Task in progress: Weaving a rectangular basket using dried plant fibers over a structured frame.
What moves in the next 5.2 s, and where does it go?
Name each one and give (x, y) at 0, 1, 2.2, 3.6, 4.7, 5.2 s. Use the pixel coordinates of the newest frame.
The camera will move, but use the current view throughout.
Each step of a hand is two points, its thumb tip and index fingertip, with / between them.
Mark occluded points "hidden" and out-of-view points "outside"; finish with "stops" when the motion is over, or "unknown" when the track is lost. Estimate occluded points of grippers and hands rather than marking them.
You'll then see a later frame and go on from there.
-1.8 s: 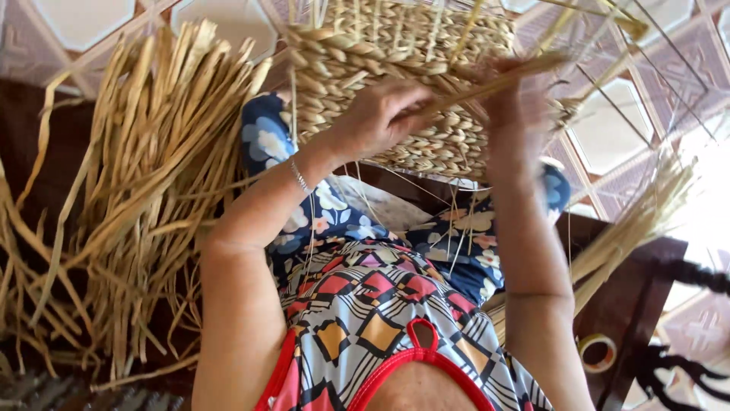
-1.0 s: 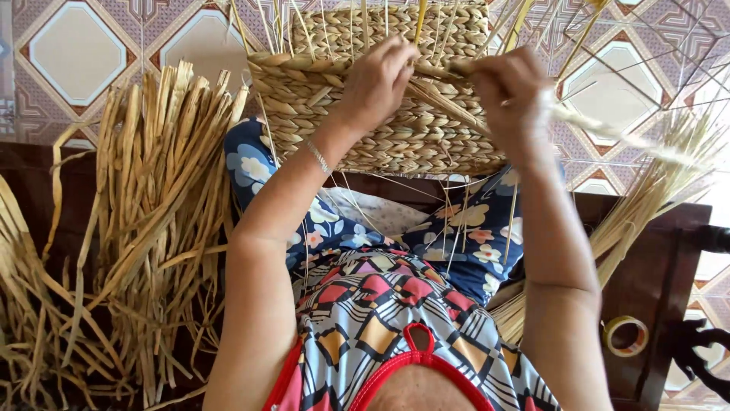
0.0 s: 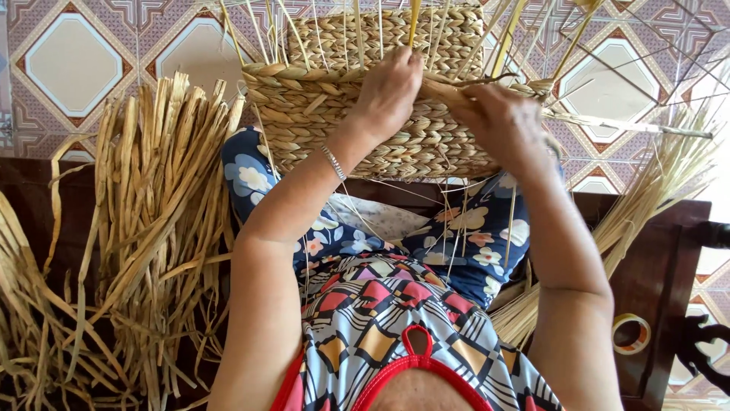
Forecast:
long dried fiber strand: (559, 115) (492, 159) (523, 151) (551, 97) (483, 96) (541, 168)
long dried fiber strand: (502, 120) (526, 94) (539, 125) (519, 177) (540, 86) (602, 89)
left hand: (406, 70)/(416, 58) (438, 83)/(437, 64) (428, 56)/(423, 28) (433, 76)/(429, 79) (440, 100)/(461, 86) (459, 74)/(459, 68)
right hand: (454, 108)/(465, 95) (501, 84)/(501, 95) (460, 125)/(473, 103) (448, 80)/(480, 84) (506, 60)/(519, 69) (520, 80)/(537, 80)

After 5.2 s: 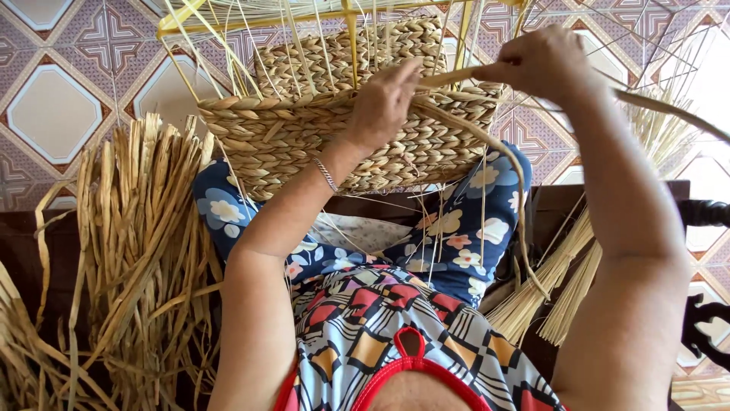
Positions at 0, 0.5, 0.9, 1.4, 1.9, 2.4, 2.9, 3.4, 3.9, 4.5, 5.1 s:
long dried fiber strand: (513, 162) (507, 176) (513, 188) (533, 161) (509, 59) (541, 88) (512, 166) (499, 114) (534, 139) (523, 128) (504, 131)
long dried fiber strand: (559, 80) (547, 109) (550, 142) (561, 114) (512, 195) (511, 167) (536, 157) (542, 163) (519, 32) (565, 62) (550, 124)
left hand: (421, 83)/(421, 76) (412, 79)/(408, 88) (408, 61)/(406, 36) (412, 75)/(421, 71) (443, 117)/(423, 106) (414, 97)/(412, 99) (415, 67)/(412, 61) (411, 59)/(411, 20) (425, 115)/(428, 103) (422, 93)/(432, 87) (437, 66)/(434, 55)
right hand: (481, 80)/(498, 78) (432, 82)/(454, 83) (447, 124)/(457, 99) (475, 109)/(483, 108) (472, 61)/(495, 64) (431, 90)/(459, 86) (482, 114)/(478, 112) (480, 144)/(482, 134) (468, 48)/(486, 45) (455, 81)/(478, 73) (470, 88)/(481, 91)

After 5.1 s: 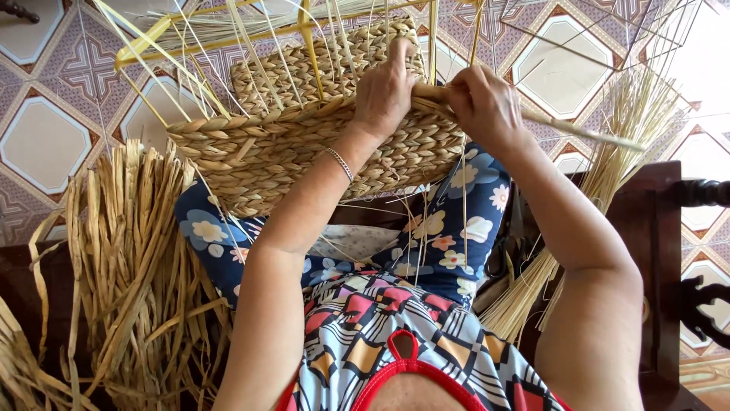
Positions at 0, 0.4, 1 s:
long dried fiber strand: (485, 128) (504, 105) (564, 95)
long dried fiber strand: (530, 116) (515, 94) (517, 133)
left hand: (414, 69)/(409, 58) (415, 77)/(419, 76) (444, 100)/(425, 101)
right hand: (447, 88)/(458, 90) (473, 99)/(479, 96) (481, 64)/(495, 67)

